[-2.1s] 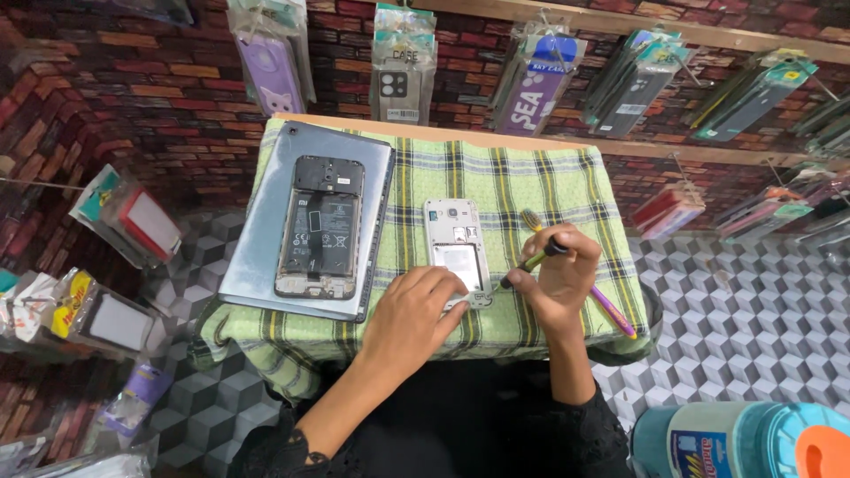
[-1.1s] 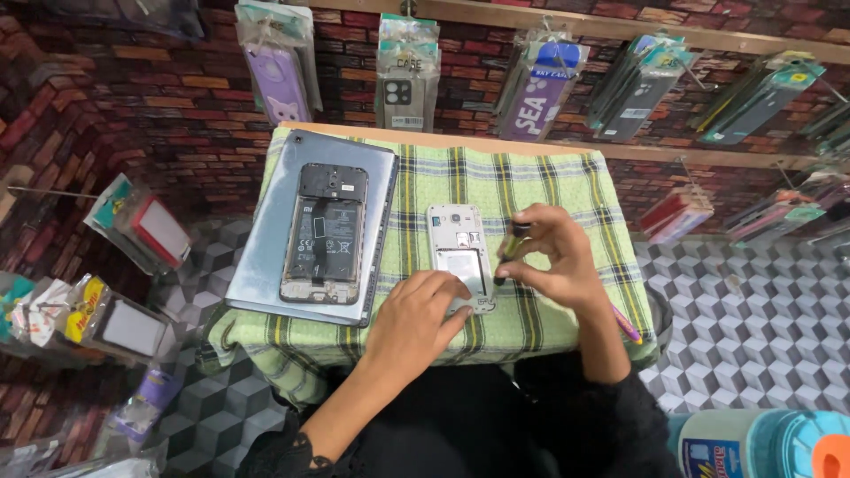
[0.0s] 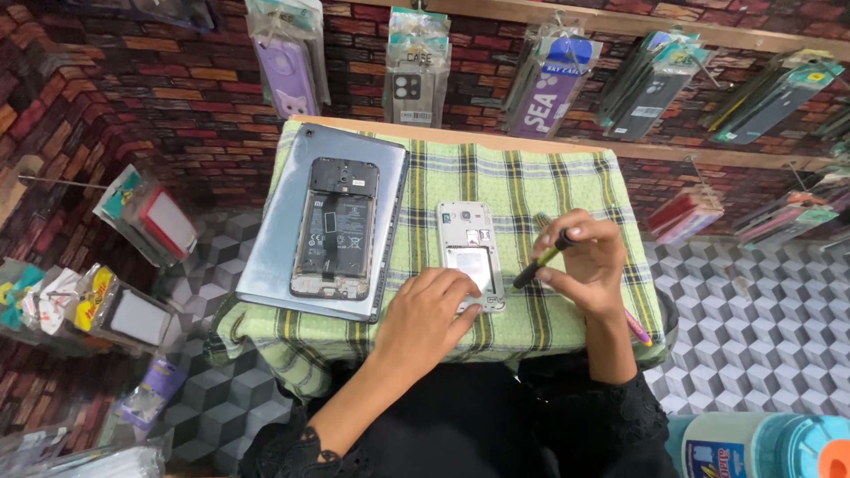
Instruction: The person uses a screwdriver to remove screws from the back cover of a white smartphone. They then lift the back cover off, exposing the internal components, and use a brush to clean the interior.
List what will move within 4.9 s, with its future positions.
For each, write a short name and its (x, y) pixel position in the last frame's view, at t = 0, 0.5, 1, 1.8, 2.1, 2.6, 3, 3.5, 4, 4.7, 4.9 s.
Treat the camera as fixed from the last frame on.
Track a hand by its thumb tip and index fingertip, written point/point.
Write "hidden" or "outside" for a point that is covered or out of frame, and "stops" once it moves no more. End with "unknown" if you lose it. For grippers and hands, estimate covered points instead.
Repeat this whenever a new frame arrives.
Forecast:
green and black screwdriver: (543, 259) (543, 262) (531, 257) (534, 254) (537, 255) (535, 257) (545, 267) (542, 263) (561, 211) (558, 195) (568, 193)
right hand: (538, 272)/(569, 232) (546, 273)/(572, 238) (520, 289)/(549, 228) (519, 283)/(553, 220) (521, 285)/(558, 221) (520, 285)/(552, 225) (532, 281)/(563, 234) (527, 282)/(564, 234) (552, 219)/(561, 194) (520, 251)/(520, 192) (521, 251)/(533, 183)

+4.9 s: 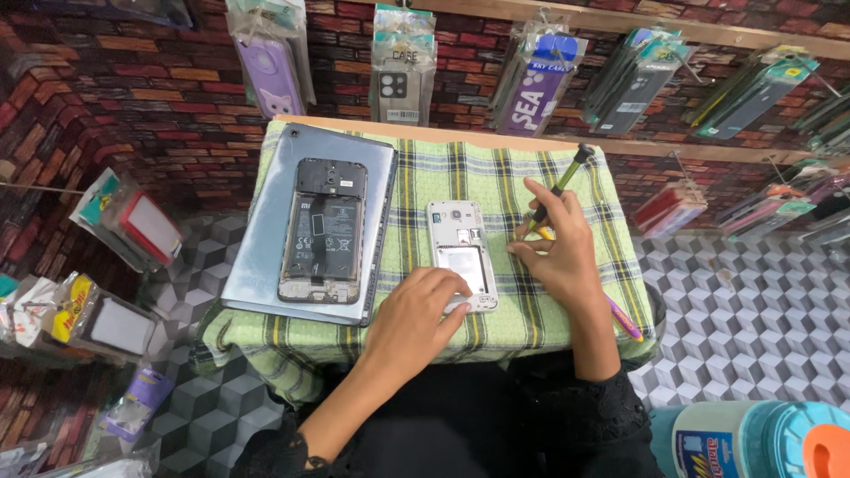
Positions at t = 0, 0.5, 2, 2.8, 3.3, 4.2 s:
green and black screwdriver: (556, 190) (531, 209) (479, 262) stops
left hand: (466, 308)/(462, 297) (450, 294)/(450, 281) (441, 294)/(441, 275) (444, 293)/(445, 266) stops
right hand: (512, 248)/(522, 180) (516, 244)/(601, 174) (466, 279)/(491, 234) (483, 272)/(496, 228) (472, 284)/(497, 246) (463, 285)/(495, 233)

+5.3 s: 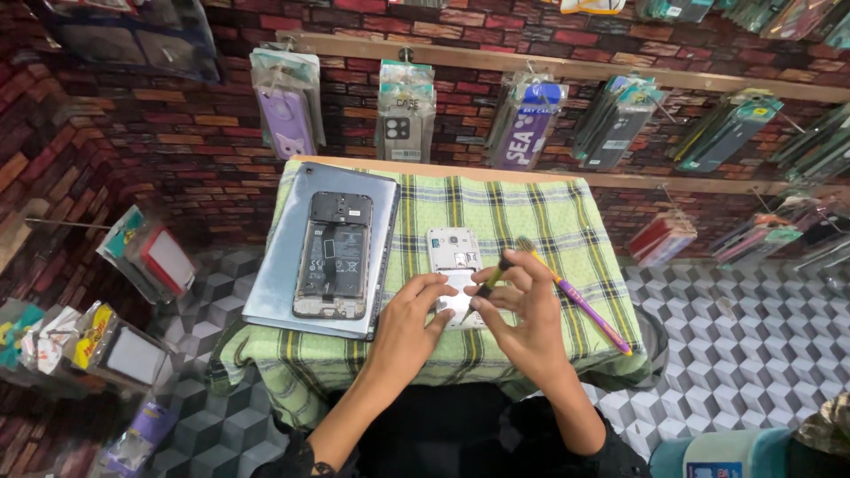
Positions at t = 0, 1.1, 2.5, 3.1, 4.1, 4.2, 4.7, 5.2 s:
green and black screwdriver: (490, 281) (564, 241) (487, 282) (475, 291) (470, 288) stops
left hand: (451, 312)/(453, 293) (451, 317)/(452, 300) (436, 312)/(450, 269) (444, 310)/(449, 270) (441, 312)/(455, 283) (444, 306)/(456, 277) stops
right hand: (477, 302)/(508, 252) (520, 278)/(553, 223) (469, 312)/(517, 250) (476, 304)/(492, 267) (473, 299)/(483, 257) (464, 305)/(483, 263) (479, 297)/(491, 262) (462, 300)/(483, 262)

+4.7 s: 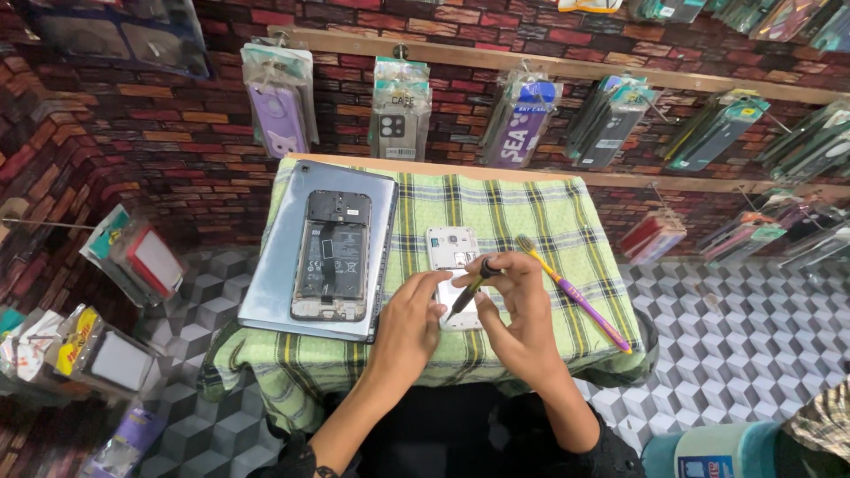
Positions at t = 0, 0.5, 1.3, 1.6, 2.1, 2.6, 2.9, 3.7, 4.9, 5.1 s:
green and black screwdriver: (471, 288) (466, 288) (483, 284) (475, 286) (470, 287) (468, 282) (477, 283) (562, 228) (490, 191) (490, 197)
left hand: (436, 314)/(450, 278) (437, 308)/(447, 274) (440, 306)/(448, 275) (439, 309)/(449, 275) (442, 306)/(449, 272) (438, 310)/(447, 274) (441, 309)/(451, 276) (440, 308)/(446, 280) (469, 335)/(451, 313) (469, 336)/(452, 315)
right hand: (476, 296)/(488, 260) (459, 299)/(480, 261) (471, 300)/(505, 259) (463, 301)/(494, 261) (472, 303)/(484, 257) (458, 303)/(481, 254) (465, 301)/(495, 254) (527, 261)/(545, 216) (468, 221)/(518, 156) (467, 225)/(516, 167)

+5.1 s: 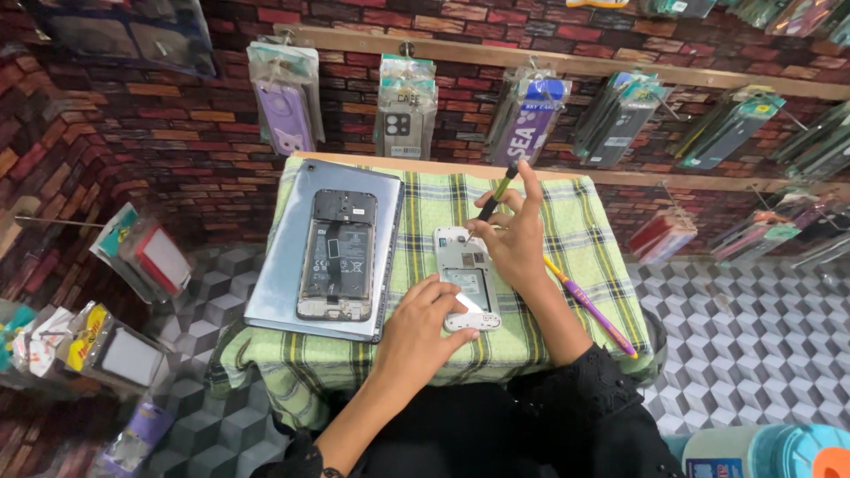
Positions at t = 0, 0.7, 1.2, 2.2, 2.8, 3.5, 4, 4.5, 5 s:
green and black screwdriver: (497, 195) (489, 206) (486, 210) (490, 211) (489, 212) (492, 210) (494, 211) (493, 208) (501, 210)
right hand: (473, 224)/(523, 165) (472, 228)/(509, 178) (480, 220)/(508, 180) (485, 217)/(510, 182) (490, 226)/(511, 186) (483, 219)/(512, 182) (491, 229)/(517, 182) (478, 225)/(514, 178) (486, 219)/(527, 178)

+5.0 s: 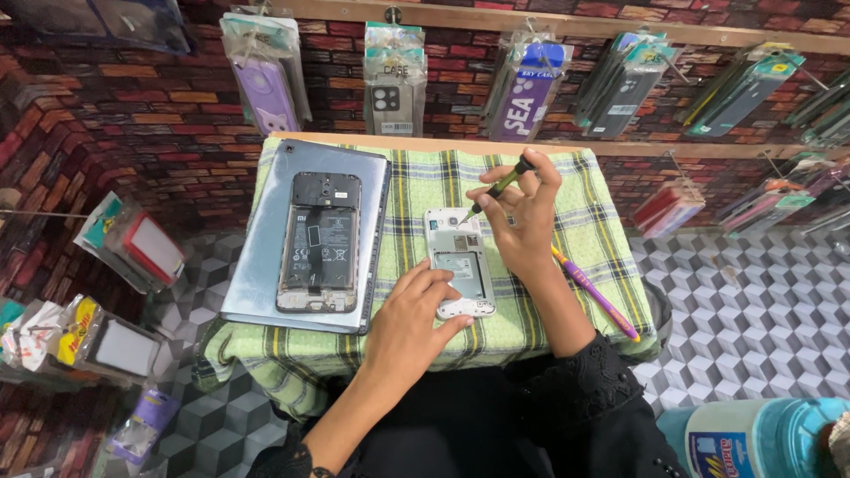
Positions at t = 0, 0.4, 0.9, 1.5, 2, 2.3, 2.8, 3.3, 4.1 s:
green and black screwdriver: (498, 187) (492, 190) (470, 178) (467, 170) (509, 146) (535, 179) (546, 181) (541, 176) (459, 195)
right hand: (483, 197)/(524, 153) (480, 201)/(515, 153) (464, 191)/(481, 135) (460, 185)/(486, 125) (493, 165)/(489, 135) (492, 219)/(531, 152) (495, 222)/(561, 144) (514, 201)/(538, 150) (439, 217)/(474, 152)

